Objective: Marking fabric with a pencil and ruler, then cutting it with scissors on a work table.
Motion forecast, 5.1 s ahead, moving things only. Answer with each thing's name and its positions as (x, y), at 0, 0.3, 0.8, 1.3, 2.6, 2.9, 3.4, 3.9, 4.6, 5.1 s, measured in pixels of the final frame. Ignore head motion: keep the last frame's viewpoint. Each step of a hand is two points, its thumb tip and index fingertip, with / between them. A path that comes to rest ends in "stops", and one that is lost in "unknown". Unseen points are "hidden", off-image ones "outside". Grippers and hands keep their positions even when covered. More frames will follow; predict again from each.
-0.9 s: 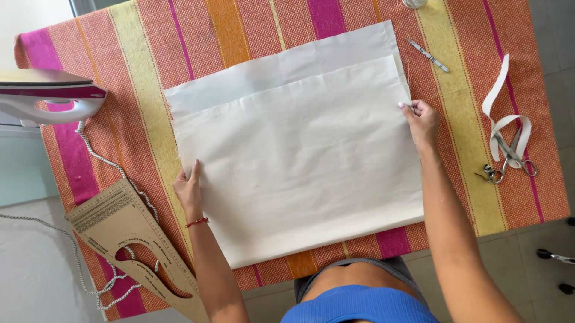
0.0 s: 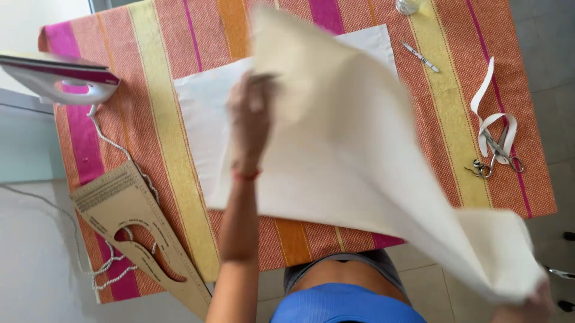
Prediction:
large off-white fabric piece: (337, 144) (395, 170) (394, 162) (343, 269) (283, 317) (279, 308) (276, 301) outside (339, 308) (341, 298)
left hand: (264, 88)/(276, 81) (562, 176)/outside (544, 248)/(533, 255) outside outside outside outside outside outside outside

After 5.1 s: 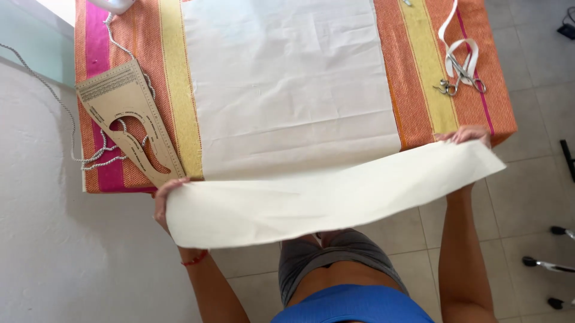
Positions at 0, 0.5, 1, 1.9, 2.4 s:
large off-white fabric piece: (301, 130) (285, 63) (282, 70) (291, 62) (286, 73)
left hand: (169, 204)/(179, 182) (164, 64)/(169, 67) (190, 61)/(189, 63) (205, 102)/(192, 103) (207, 140)/(205, 151)
right hand: (467, 131)/(459, 136) (410, 18)/(409, 17) (382, 33)/(384, 32) (380, 77)/(388, 76) (389, 125)/(396, 135)

